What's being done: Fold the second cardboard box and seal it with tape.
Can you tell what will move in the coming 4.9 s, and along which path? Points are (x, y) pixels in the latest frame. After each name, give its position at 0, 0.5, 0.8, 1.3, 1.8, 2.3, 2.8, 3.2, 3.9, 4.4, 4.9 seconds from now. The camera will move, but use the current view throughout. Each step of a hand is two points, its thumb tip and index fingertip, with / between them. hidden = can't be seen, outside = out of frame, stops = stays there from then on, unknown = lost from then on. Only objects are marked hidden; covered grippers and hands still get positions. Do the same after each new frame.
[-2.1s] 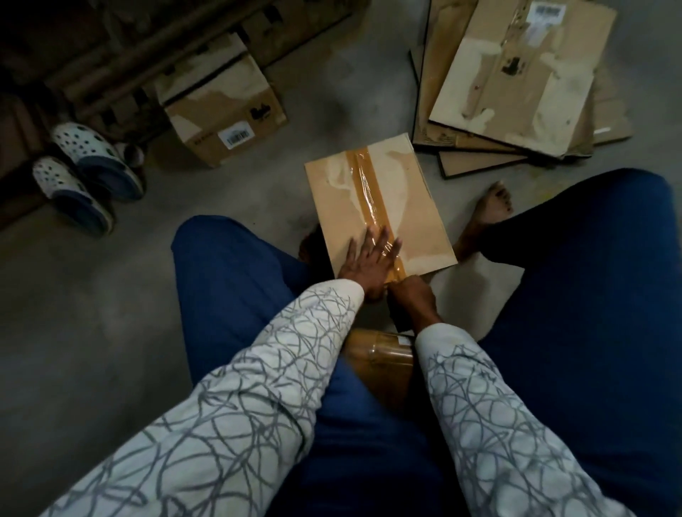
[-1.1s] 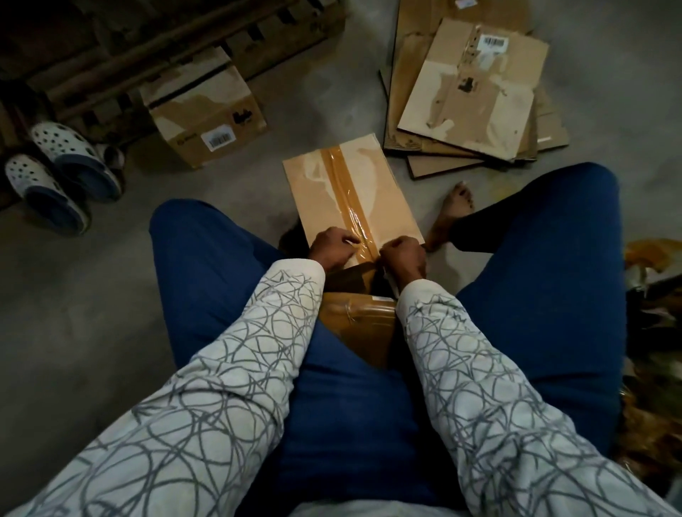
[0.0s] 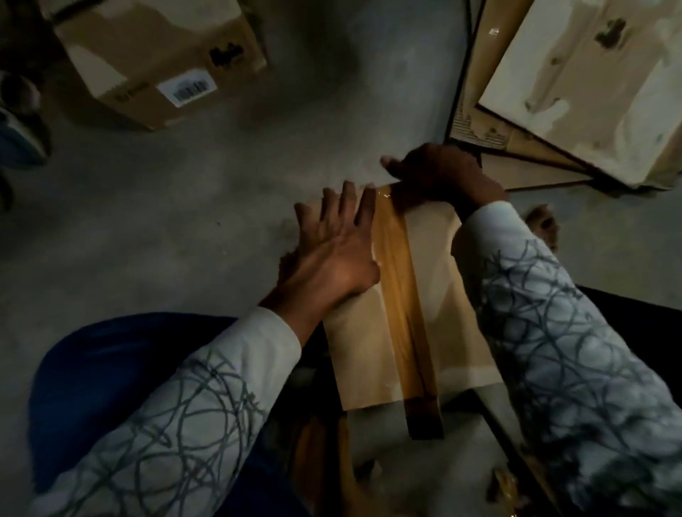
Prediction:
taped cardboard box: (403, 298) (395, 313) (412, 334) (416, 346) (418, 348) (414, 346) (415, 344) (412, 342) (389, 298) (386, 324) (436, 239)
blue-handled cutter blade: hidden hidden hidden (433, 220) (424, 221) (421, 213) (423, 220) (405, 188) (523, 292) (484, 337) (491, 312)
left hand: (380, 258)/(369, 178) (375, 277)/(357, 192) (392, 264)/(381, 215) (394, 219)/(385, 204) (396, 216)/(398, 214) (419, 244)/(375, 228) (400, 227)/(363, 217) (393, 231)/(366, 190) (393, 242)/(375, 191) (377, 416)/(343, 382) (340, 317)/(319, 270)
right hand: (380, 158)/(404, 181) (357, 199)/(367, 199) (402, 209)/(388, 197) (435, 223)/(422, 195) (438, 219)/(431, 209) (437, 218)/(429, 203) (426, 217)/(425, 212) (429, 195)/(435, 191) (501, 300)/(499, 307) (479, 356)/(475, 349) (471, 327)/(474, 324)

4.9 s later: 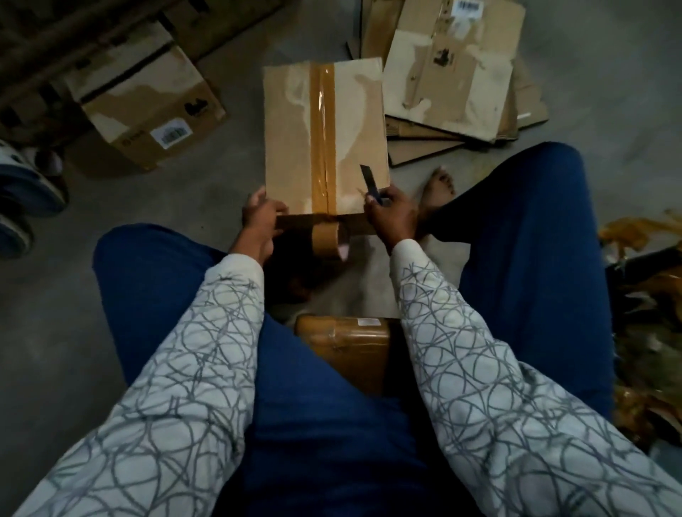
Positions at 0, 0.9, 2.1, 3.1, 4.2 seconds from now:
taped cardboard box: (324, 144) (338, 165) (337, 175) stops
roll of brown tape: (330, 241) (327, 263) (321, 275) (299, 262) (301, 263)
blue-handled cutter blade: (372, 185) (346, 228) (337, 240) hidden (356, 218)
left hand: (282, 209)/(266, 190) (323, 237)/(315, 238) (326, 250)/(315, 256) (319, 234)/(293, 239) (317, 245)/(293, 235)
right hand: (364, 199)/(368, 199) (352, 238)/(356, 231) (342, 243)/(339, 240) (347, 226)/(338, 199) (348, 228)/(343, 221)

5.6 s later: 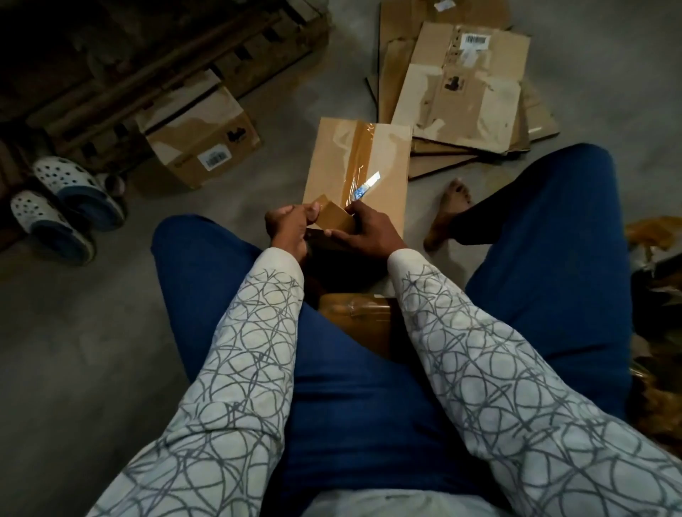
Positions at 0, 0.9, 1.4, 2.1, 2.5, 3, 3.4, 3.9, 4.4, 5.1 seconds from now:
roll of brown tape: (335, 217) (412, 244) (419, 239) (411, 239) (407, 237) (415, 237) (426, 241) (419, 246) (411, 246) (429, 238)
left hand: (323, 210)/(316, 211) (283, 221)/(280, 217) (302, 232)/(298, 228) (304, 217)/(297, 224) (301, 219)/(295, 229) (299, 222)/(295, 225) (301, 227)/(297, 227) (301, 223)/(296, 226) (346, 229)/(349, 205) (330, 236)/(348, 219)
right hand: (326, 234)/(342, 217) (378, 228)/(381, 227) (391, 222)/(406, 217) (384, 220)/(406, 214) (384, 220)/(406, 213) (387, 221)/(404, 208) (399, 218)/(411, 217) (394, 224)/(406, 222) (385, 224)/(391, 216) (379, 234)/(377, 232)

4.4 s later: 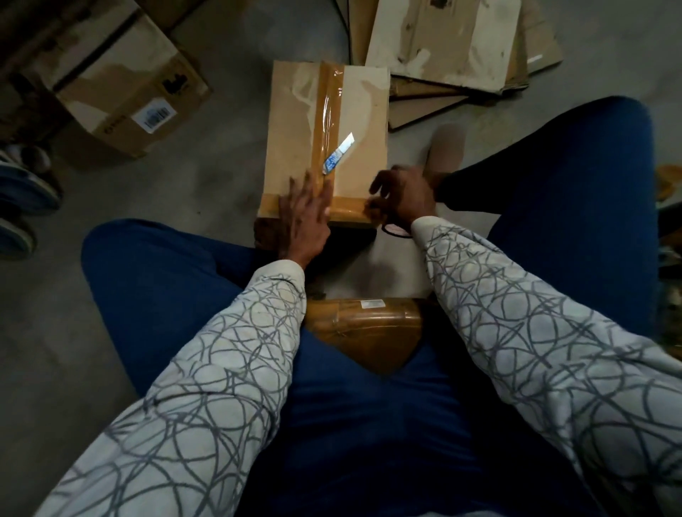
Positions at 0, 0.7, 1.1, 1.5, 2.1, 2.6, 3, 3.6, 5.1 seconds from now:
roll of brown tape: (399, 223) (418, 213) (413, 209) (413, 209) (413, 209) (413, 209) (413, 209) (413, 209) (391, 219)
blue-handled cutter blade: (339, 153) (339, 153) (339, 153) (339, 153) (339, 153) (339, 153) (339, 153) (339, 153) (348, 193)
left hand: (323, 211)/(325, 180) (306, 218)/(325, 196) (317, 201)/(315, 194) (294, 206)/(307, 223) (272, 216)/(276, 212) (245, 218)/(265, 219) (266, 195)/(273, 209) (288, 199)/(264, 205) (333, 203)/(337, 202)
right hand: (368, 204)/(375, 193) (362, 216)/(360, 213) (355, 218)/(359, 209) (351, 215)/(351, 210) (347, 212)/(350, 208) (345, 214)/(349, 209) (349, 214)/(349, 209) (347, 205)/(353, 200) (391, 207)/(385, 211)

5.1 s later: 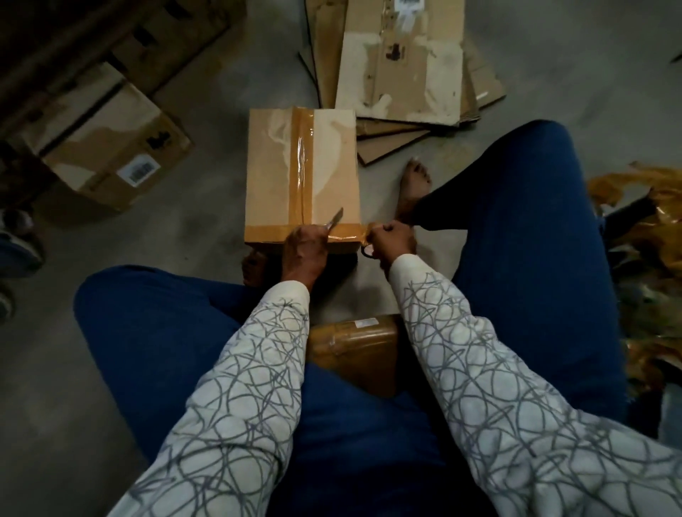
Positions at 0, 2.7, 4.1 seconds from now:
roll of brown tape: (374, 244) (391, 238) (379, 240)
blue-handled cutter blade: (331, 224) (428, 261) (390, 239)
left hand: (318, 233)/(322, 232) (374, 240)/(371, 207) (372, 226)/(369, 222)
right hand: (373, 232)/(367, 236) (387, 252)/(404, 251) (389, 251)/(382, 255)

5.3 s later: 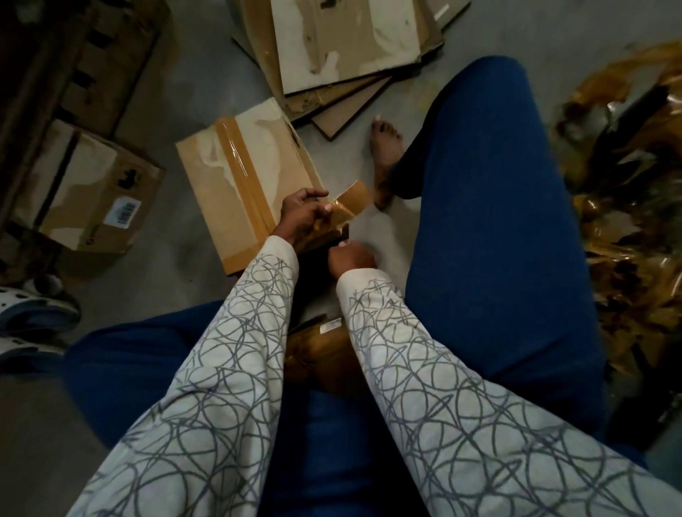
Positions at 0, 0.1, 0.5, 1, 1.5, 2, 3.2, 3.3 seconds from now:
roll of brown tape: (350, 201) (348, 202) (342, 193) (232, 254) (232, 274) (263, 292) (204, 140) (204, 128)
blue-handled cutter blade: (344, 235) (337, 234) (341, 245) (344, 204) (274, 184) (267, 202) stops
left hand: (328, 214)/(327, 200) (327, 213)/(327, 199) (336, 200)/(331, 191) (224, 255)/(214, 249) (225, 283)/(215, 280) (251, 291)/(240, 279) (179, 149)/(179, 148) (180, 140)/(175, 134)
right hand: (335, 248)/(337, 252) (331, 254)/(334, 256) (331, 258)/(338, 261) (322, 226)/(325, 223) (258, 219)/(260, 227) (240, 268)/(251, 269) (183, 133)/(196, 128) (196, 134)/(202, 122)

